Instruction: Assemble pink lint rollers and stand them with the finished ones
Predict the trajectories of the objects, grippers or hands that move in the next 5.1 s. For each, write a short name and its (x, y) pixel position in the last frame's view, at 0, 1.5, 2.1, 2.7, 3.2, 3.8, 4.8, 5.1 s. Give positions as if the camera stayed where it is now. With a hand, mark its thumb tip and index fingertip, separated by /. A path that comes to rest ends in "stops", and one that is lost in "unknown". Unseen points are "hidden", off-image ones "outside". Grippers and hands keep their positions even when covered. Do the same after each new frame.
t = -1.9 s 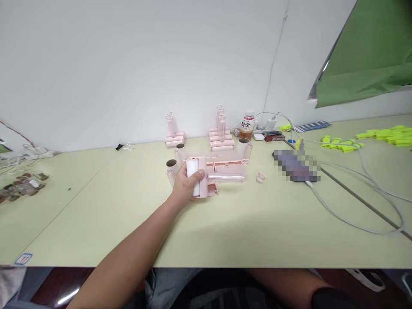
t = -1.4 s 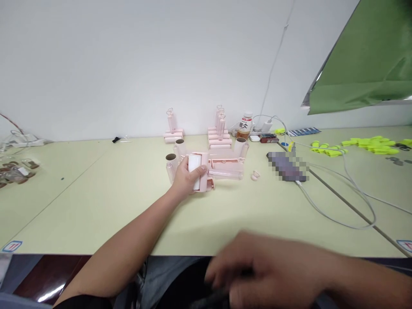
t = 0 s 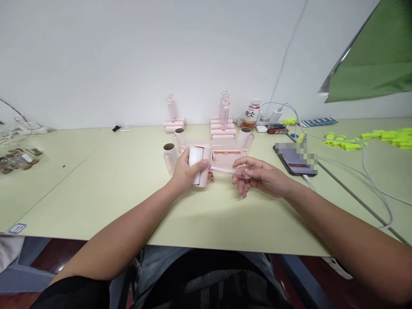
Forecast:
pink lint roller with clear handle: (202, 166) (204, 167) (204, 164) (177, 150) (227, 166) stops
pink handle cap with loop: (248, 174) (246, 173) (254, 171) (223, 178) (189, 204) stops
translucent roller cover: hidden (227, 164) (227, 164) (227, 164) (234, 157) (242, 149) (239, 157) (237, 158)
left hand: (210, 159)/(203, 153) (213, 160)/(202, 155) (205, 151)/(205, 151) (206, 159)/(211, 161) (220, 183)/(208, 183) stops
right hand: (244, 172)/(235, 166) (243, 156)/(251, 174) (251, 151)/(253, 170) (239, 162)/(237, 162) (235, 172)/(229, 159) (248, 160)/(242, 146) (245, 165)/(237, 146) (242, 166)/(233, 147)

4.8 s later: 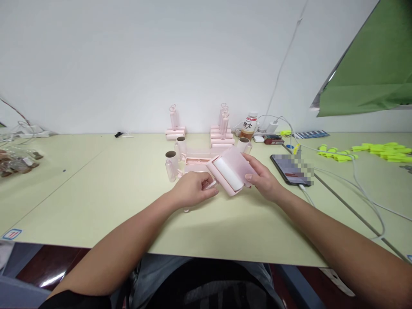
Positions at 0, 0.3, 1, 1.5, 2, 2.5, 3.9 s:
pink lint roller with clear handle: (225, 176) (224, 176) (224, 179) (224, 181) (230, 169) (218, 144) (202, 126)
pink handle cap with loop: (187, 209) (187, 209) (186, 210) (186, 212) (204, 173) (193, 114) (201, 105)
translucent roller cover: (238, 166) (236, 166) (234, 171) (231, 176) (235, 167) (220, 150) (202, 130)
left hand: (218, 191)/(204, 190) (218, 191)/(205, 191) (219, 193)/(205, 192) (220, 194)/(205, 193) (216, 181)/(214, 164) (206, 127)/(198, 126) (203, 116)/(198, 115)
right hand: (244, 174)/(236, 155) (241, 174)/(232, 156) (237, 181)/(228, 161) (232, 188)/(225, 163) (244, 161)/(228, 164) (251, 157)/(230, 162) (232, 184)/(218, 183)

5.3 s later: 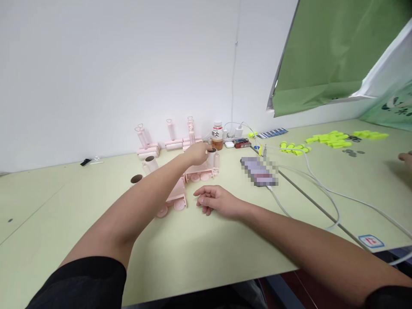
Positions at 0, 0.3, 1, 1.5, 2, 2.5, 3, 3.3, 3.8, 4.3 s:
white adhesive paper roll: (137, 180) (139, 183) (143, 189) (203, 189) (213, 184) (207, 190) (206, 192) (204, 195) (203, 202) (204, 203)
pink round end plug: (180, 204) (180, 204) (180, 204) (180, 204) (180, 204) (179, 201) (179, 197) (179, 194) (189, 198) (193, 196)
left hand: (206, 155)/(213, 151) (194, 156)/(196, 147) (146, 185)/(141, 181) (191, 188)/(183, 187) (197, 234)/(186, 217) (185, 220)/(180, 221) (188, 205)/(191, 192) (182, 188)/(185, 190) (188, 198)/(188, 198) (191, 202)/(192, 194)
right hand: (196, 203)/(194, 198) (196, 203)/(195, 198) (196, 203)/(195, 199) (206, 203)/(196, 183) (208, 185)/(208, 181) (202, 198)/(202, 190) (202, 204)/(198, 191) (201, 208)/(199, 197) (199, 217)/(199, 206) (199, 216)/(198, 205)

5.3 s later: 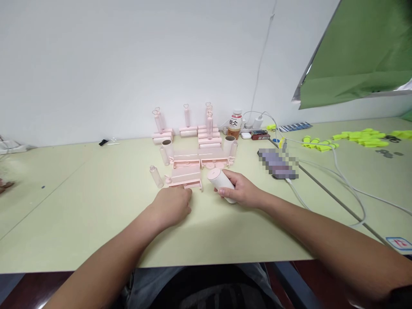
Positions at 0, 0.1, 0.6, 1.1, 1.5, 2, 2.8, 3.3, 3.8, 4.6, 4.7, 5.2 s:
white adhesive paper roll: (223, 185) (223, 184) (225, 184) (227, 181) (222, 173) (220, 175) (223, 167) (228, 175) (230, 169) (213, 197) (213, 197) (218, 193)
pink round end plug: (214, 173) (214, 172) (217, 168) (229, 162) hidden hidden hidden (247, 175) (247, 163) hidden hidden hidden
pink round end plug: hidden hidden (201, 185) (202, 185) (200, 174) (202, 174) (205, 164) (209, 175) (210, 176) hidden hidden hidden
pink roller housing: (192, 185) (192, 185) hidden hidden hidden hidden hidden (196, 181) (196, 196) (198, 191) (198, 191) (206, 186)
left hand: (186, 205)/(185, 206) (187, 203)/(186, 208) (204, 191)/(207, 184) (208, 186)/(193, 190) (204, 180)/(193, 182) (205, 183)/(197, 182) (206, 186)/(205, 165) (194, 184)/(201, 168) (194, 197)/(190, 201) (200, 172)/(201, 170) (201, 172)/(202, 171) (217, 189)/(209, 174)
right hand: (217, 191)/(217, 186) (218, 190)/(218, 186) (219, 185)/(220, 183) (223, 175)/(225, 164) (229, 169)/(228, 163) (227, 171)/(225, 169) (234, 164)/(226, 161) (249, 169)/(220, 164) (245, 153)/(223, 162) (222, 170)/(200, 197) (222, 170)/(198, 197) (221, 178)/(206, 191)

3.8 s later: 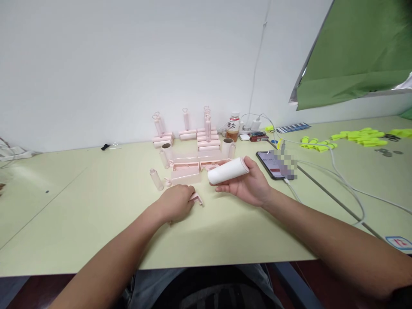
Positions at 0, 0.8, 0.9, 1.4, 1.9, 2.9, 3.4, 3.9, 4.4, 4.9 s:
white adhesive paper roll: (228, 171) (213, 199) (212, 199) (217, 195) (220, 194) (219, 197) (219, 197) (220, 184) (217, 187) (217, 187)
pink roller housing: (196, 198) (198, 192) (197, 192) (203, 188) (204, 196) (208, 200) (207, 202) (205, 187) stops
left hand: (194, 199)/(190, 203) (199, 174)/(200, 173) (200, 174)/(201, 173) (216, 190)/(208, 176) (219, 205)/(207, 197) (220, 207)/(208, 203) (220, 208)/(208, 207) (211, 194)/(208, 185) (211, 189)/(207, 180) (209, 188)/(207, 181)
right hand: (242, 155)/(222, 164) (221, 172)/(200, 199) (220, 172)/(198, 199) (219, 180)/(205, 193) (212, 200)/(208, 193) (210, 206)/(212, 196) (210, 212)/(210, 190) (213, 200)/(213, 175) (213, 197)/(213, 185) (213, 198)/(215, 186)

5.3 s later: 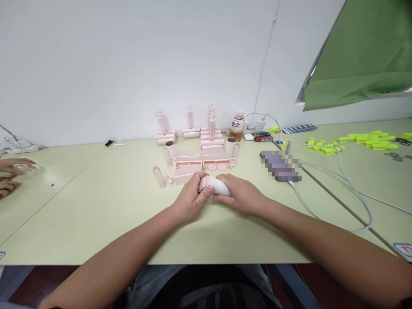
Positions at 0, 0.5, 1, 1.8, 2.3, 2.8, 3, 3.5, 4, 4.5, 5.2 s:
white adhesive paper roll: (220, 186) (220, 177) (222, 175) (229, 170) (232, 177) (230, 182) (229, 184) (225, 185) (225, 187) (223, 190) (243, 198)
pink roller housing: (205, 185) (217, 185) (218, 184) (221, 172) (222, 179) (220, 186) (219, 187) (216, 190) (215, 191) (213, 192) (234, 185)
translucent roller cover: (182, 178) (194, 173) (195, 179) (192, 175) stops
clear pink tube handle: (159, 177) (159, 177) (159, 177) (158, 173) (194, 183) (205, 191) (205, 190) (202, 190) (202, 192) (201, 194) (213, 172)
left hand: (212, 187)/(209, 178) (194, 176)/(192, 165) (190, 184)/(193, 174) (167, 176)/(161, 177) (199, 188)/(194, 186) (211, 196)/(213, 192) (211, 194)/(213, 190) (209, 194)/(208, 193) (209, 195)/(209, 193) (211, 197)/(209, 199) (176, 174)/(171, 178)
right hand: (213, 197)/(217, 188) (218, 184)/(221, 179) (220, 182)/(222, 178) (224, 170)/(223, 171) (225, 182)/(220, 175) (222, 189)/(216, 177) (221, 189)/(216, 178) (216, 191)/(213, 178) (215, 191)/(214, 181) (212, 195)/(212, 182) (244, 160)/(227, 178)

